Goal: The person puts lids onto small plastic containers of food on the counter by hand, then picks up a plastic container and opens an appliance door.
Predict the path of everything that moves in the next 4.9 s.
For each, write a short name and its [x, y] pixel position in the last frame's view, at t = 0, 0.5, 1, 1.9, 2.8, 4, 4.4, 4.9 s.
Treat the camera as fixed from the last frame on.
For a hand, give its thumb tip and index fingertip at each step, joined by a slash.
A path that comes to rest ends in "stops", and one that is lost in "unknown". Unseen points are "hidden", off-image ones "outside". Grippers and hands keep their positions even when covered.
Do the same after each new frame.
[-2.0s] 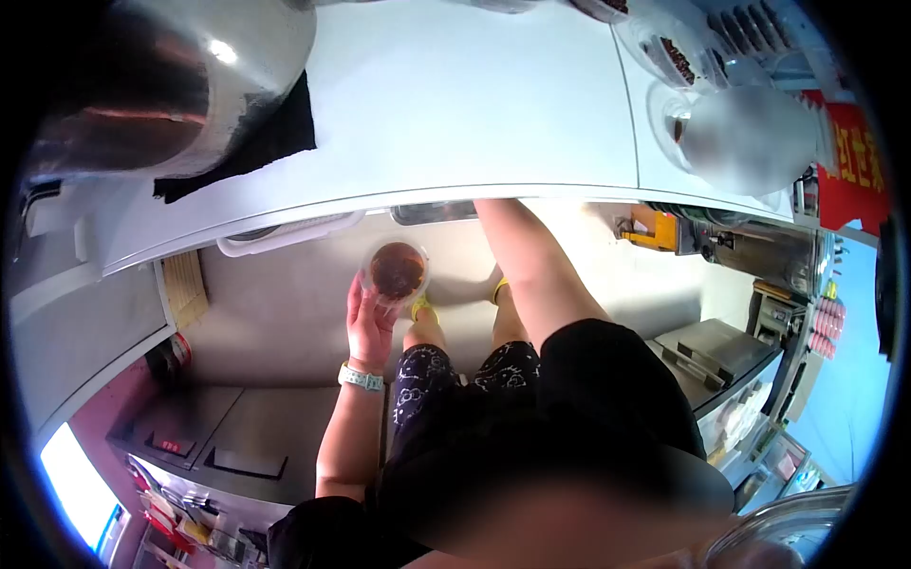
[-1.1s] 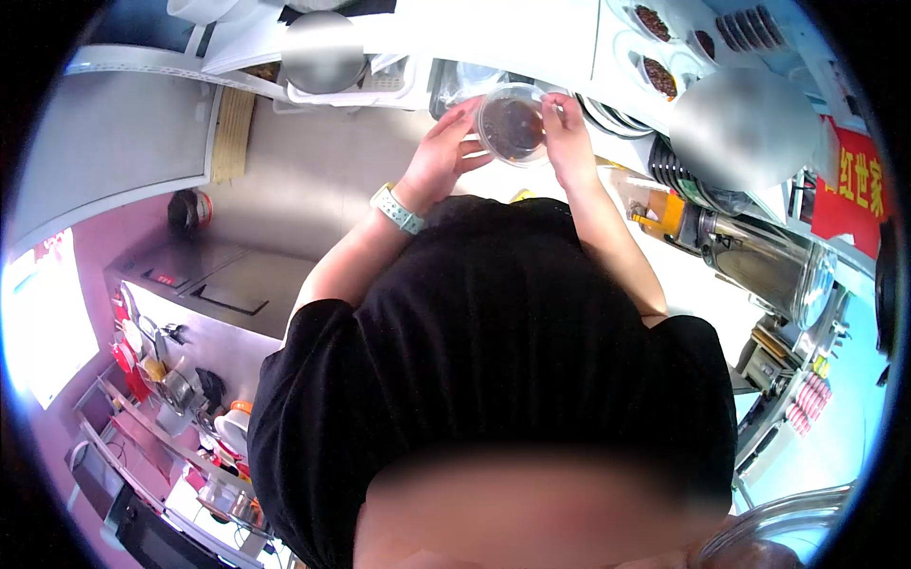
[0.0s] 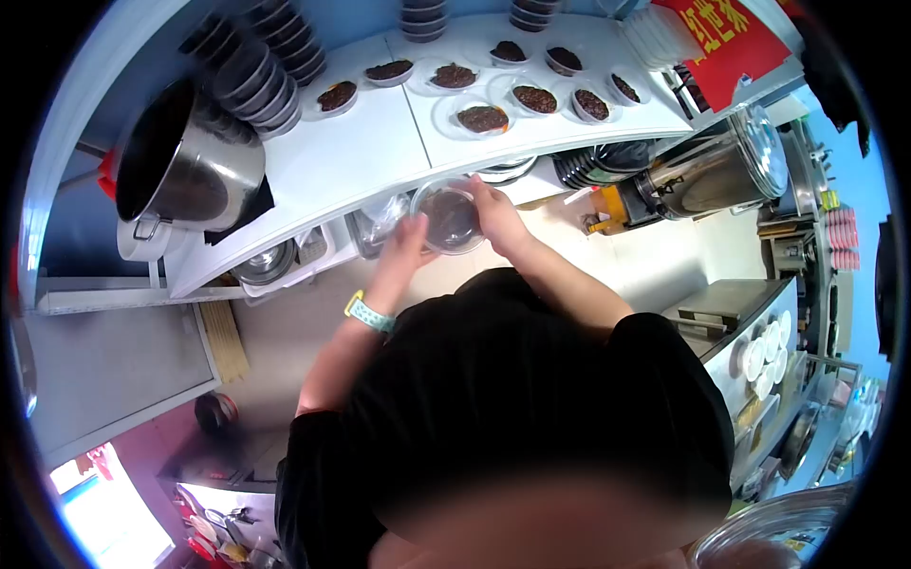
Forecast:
clear tub of chili sauce with oil: [450, 218] [535, 170] [534, 120] [560, 61] [482, 17] hidden outside hidden
clear round plastic lid: [450, 215] [536, 166] [535, 116] [560, 57] [480, 10] hidden outside hidden
left hand: [416, 217]/[426, 216] [515, 184]/[514, 175] [506, 139]/[512, 149] [532, 61]/[534, 70] [487, 14]/[475, 15] [515, 4]/[510, 3] [573, 17]/outside [214, 219]/[197, 211]
right hand: [472, 178]/[449, 194] [569, 147]/[540, 144] [572, 109]/[545, 105] [591, 38]/[573, 38] [551, 8]/[544, 8] [555, 0]/outside [611, 30]/[598, 35] [515, 119]/[503, 129]

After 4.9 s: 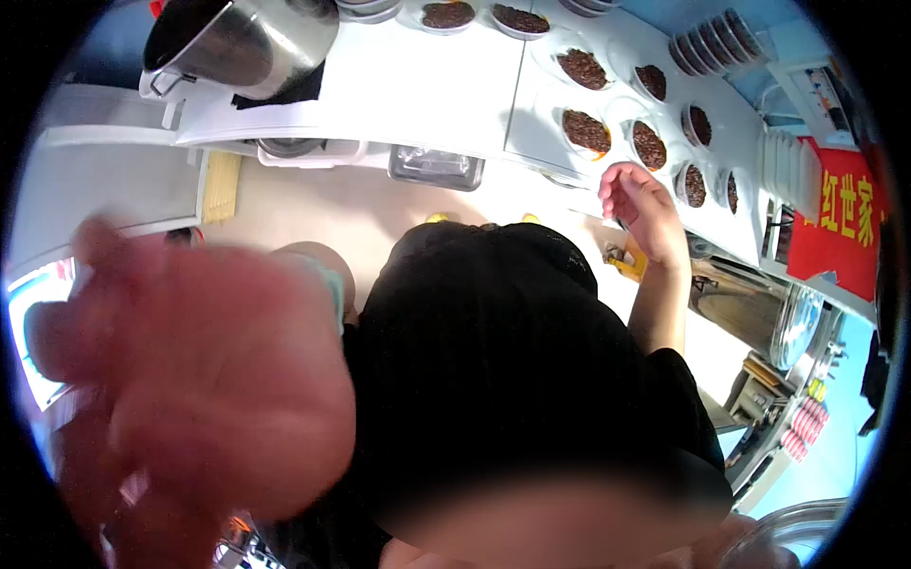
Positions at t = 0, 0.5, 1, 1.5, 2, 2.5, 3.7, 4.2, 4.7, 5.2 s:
clear tub of chili paste: [447, 14] [442, 11] [415, 41] [409, 29] stops
clear tub of chili paste: [520, 18] [520, 18] [520, 18] [520, 18] [521, 18] [497, 43] [507, 31] stops
clear tub of chili paste: [581, 68] [581, 68] [581, 68] [581, 68] [581, 68] [581, 68] [581, 68] [580, 64] [511, 99] [511, 98]
clear tub of chili paste: [585, 131] [585, 131] [585, 131] [585, 131] [585, 131] [556, 144] [437, 80] stops
left hand: [153, 361]/[125, 404] [428, 38]/[429, 26] [403, 77]/[402, 70] [517, 51]/[514, 55] [516, 27]/[514, 33] [488, 64]/[490, 66] [385, 90]/[393, 77] [385, 103]/[389, 88] [375, 100]/[381, 88] [370, 109]/[374, 98]
right hand: [626, 178]/[607, 179] [540, 170]/[525, 167] [606, 176]/[596, 168] [595, 178]/[583, 175] [588, 185]/[577, 183] [579, 181]/[567, 180] [600, 94]/[590, 96] [599, 89]/[589, 91] [532, 131]/[520, 139] [660, 175]/[649, 171]

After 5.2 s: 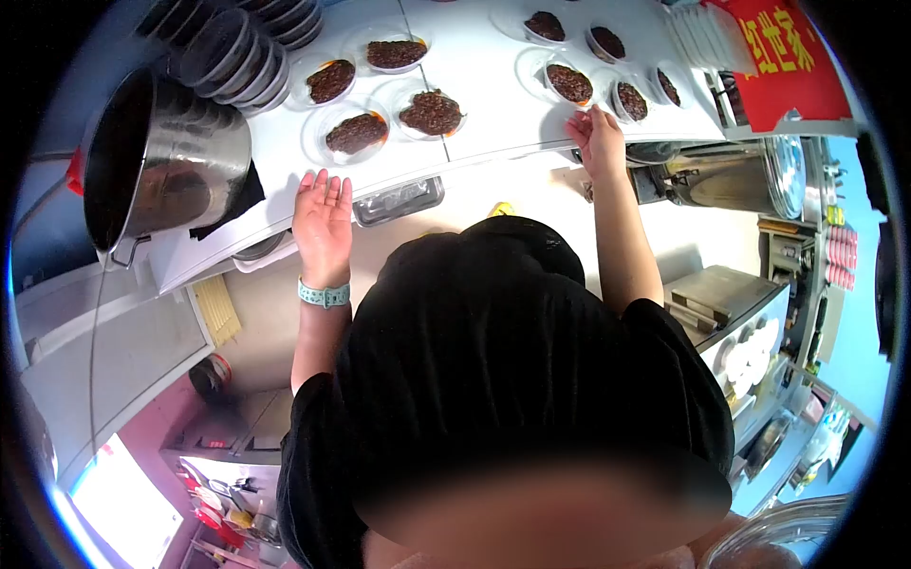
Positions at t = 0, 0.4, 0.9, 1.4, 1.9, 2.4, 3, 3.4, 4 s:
clear tub of chili paste: [544, 27] [544, 27] [544, 27] [544, 27] [542, 21] [548, 96] [509, 103] stops
clear tub of chili paste: [568, 83] [552, 78] [517, 67] [465, 44] stops
clear tub of chili paste: [631, 100] [631, 100] [631, 100] [631, 100] [631, 100] [631, 100] [631, 100] [628, 98] [543, 34]
left hand: [314, 188]/[312, 176] [308, 204]/[304, 195] [309, 215]/[306, 206] [312, 212]/[311, 204] [327, 212]/[321, 206] [337, 201]/[337, 192] [351, 195]/[350, 186] [393, 186]/[383, 180] [448, 213]/[442, 213]
right hand: [595, 110]/[584, 111] [575, 105]/[569, 110] [508, 96]/[498, 100] [532, 68]/[523, 64] [567, 34]/[560, 38] [570, 119]/[561, 122] [592, 125]/[578, 118] [659, 128]/[652, 121] [615, 77]/[603, 77]

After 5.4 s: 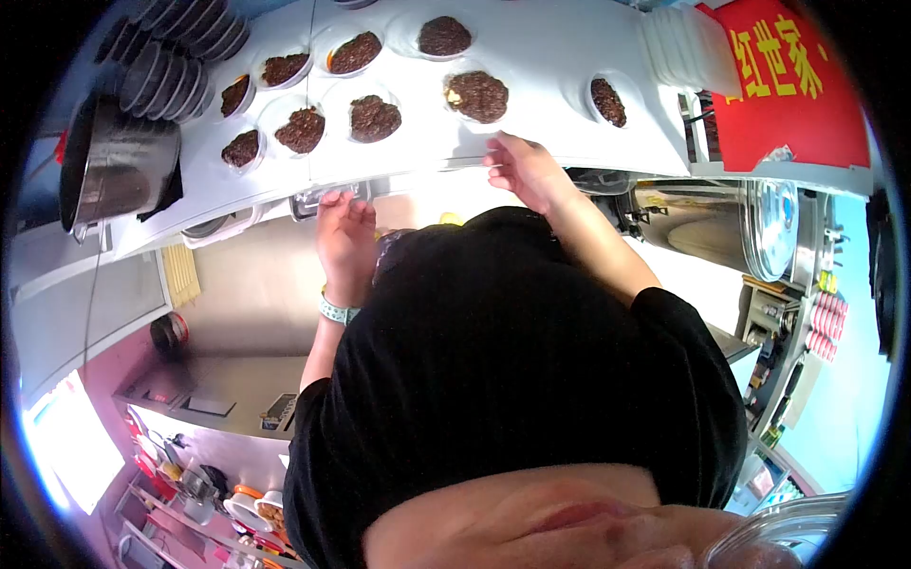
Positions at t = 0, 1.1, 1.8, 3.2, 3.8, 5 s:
clear tub of chili paste: [606, 100] [514, 34] [520, 37] [605, 110] [604, 111] [523, 38]
left hand: [341, 200]/[334, 199] [301, 237]/[294, 235] [206, 133]/[207, 126] [585, 127]/[578, 110] [580, 84]/[594, 97] [564, 135]/[558, 122]
right hand: [507, 141]/[498, 148] [548, 56]/[544, 64] [552, 46]/[549, 55] [639, 121]/[643, 131] [641, 115]/[643, 123] [588, 37]/[577, 43]

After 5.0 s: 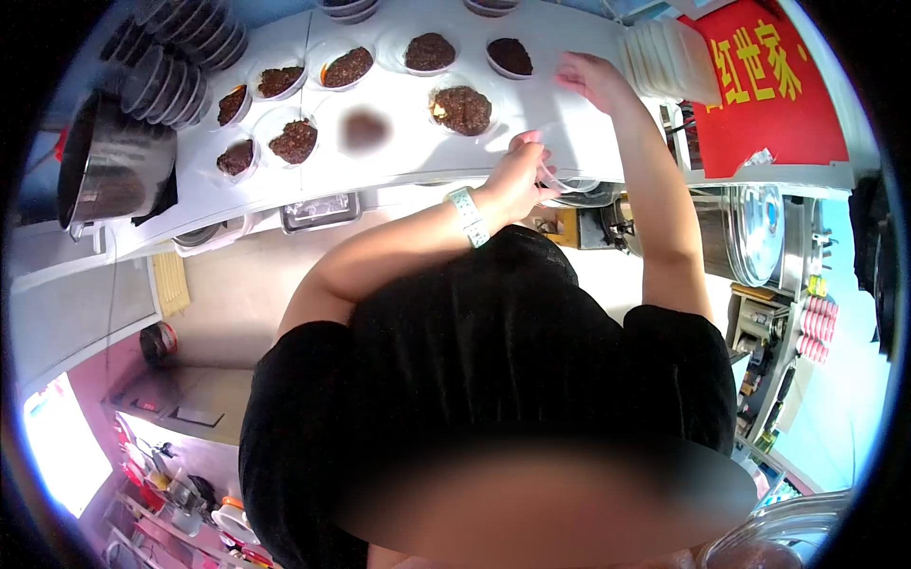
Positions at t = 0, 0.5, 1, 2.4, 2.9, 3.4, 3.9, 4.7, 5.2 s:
clear tub of chili paste: [280, 80] [280, 80] [280, 80] [280, 80] [279, 79] [265, 66] [161, 186] [165, 224] [266, 246]
clear tub of chili paste: [510, 55] [510, 55] [510, 55] [510, 55] [510, 55] [519, 59] [532, 65] [267, 78] [239, 97]
empty clear plastic tub: [567, 165] [569, 203] [339, 239] hidden hidden hidden hidden hidden hidden
left hand: [545, 147]/[539, 135] [542, 173]/[545, 157] [294, 247]/[315, 235] [219, 128]/[220, 127] [250, 100]/[252, 112] [227, 91]/[231, 93] [141, 211]/[146, 209] [145, 255]/[150, 247] [218, 257]/[225, 238]
right hand: [570, 52]/[560, 59] [606, 192]/[593, 191] [374, 221]/[372, 229] [554, 121]/[543, 124] [543, 66]/[533, 73] [541, 77]/[543, 84] [565, 86]/[558, 90] [294, 56]/[304, 56] [384, 154]/[381, 183]

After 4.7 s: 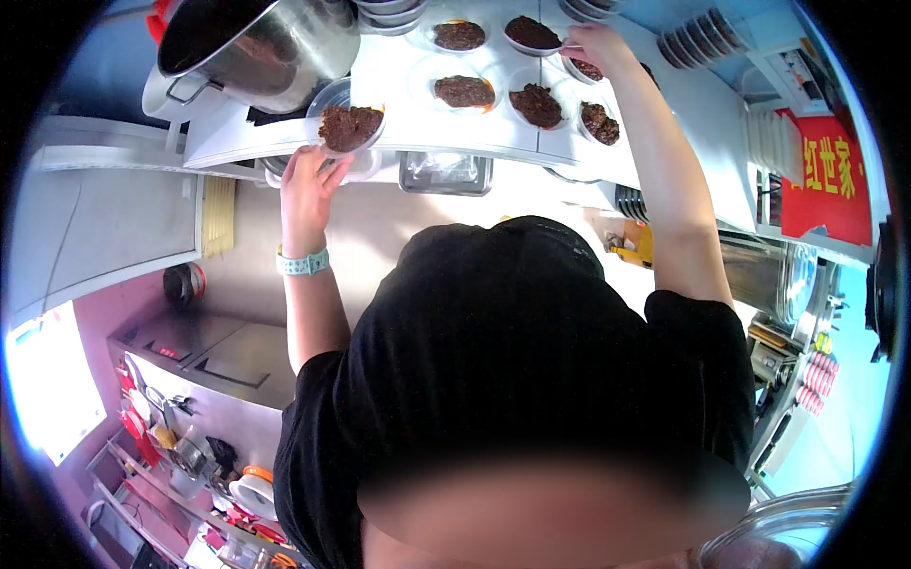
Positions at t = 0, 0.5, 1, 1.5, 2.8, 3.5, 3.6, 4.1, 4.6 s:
clear tub of chili paste: [349, 125] [493, 194] [604, 246] [622, 235] [617, 230] [563, 240] [543, 233] [502, 205] [522, 216]
left hand: [316, 152]/[322, 145] [452, 185]/[456, 168] [605, 242]/[609, 228] [619, 233]/[620, 228] [625, 227]/[624, 222] [562, 235]/[560, 224] [542, 235]/[539, 221] [494, 189]/[493, 184] [456, 152]/[455, 148]
right hand: [565, 29]/[565, 33] [698, 171]/[684, 187] [654, 277]/[647, 273] [641, 214]/[638, 219] [641, 221]/[635, 220] [584, 276]/[579, 275] [570, 257]/[566, 255] [526, 202]/[516, 191] [550, 215]/[537, 204]

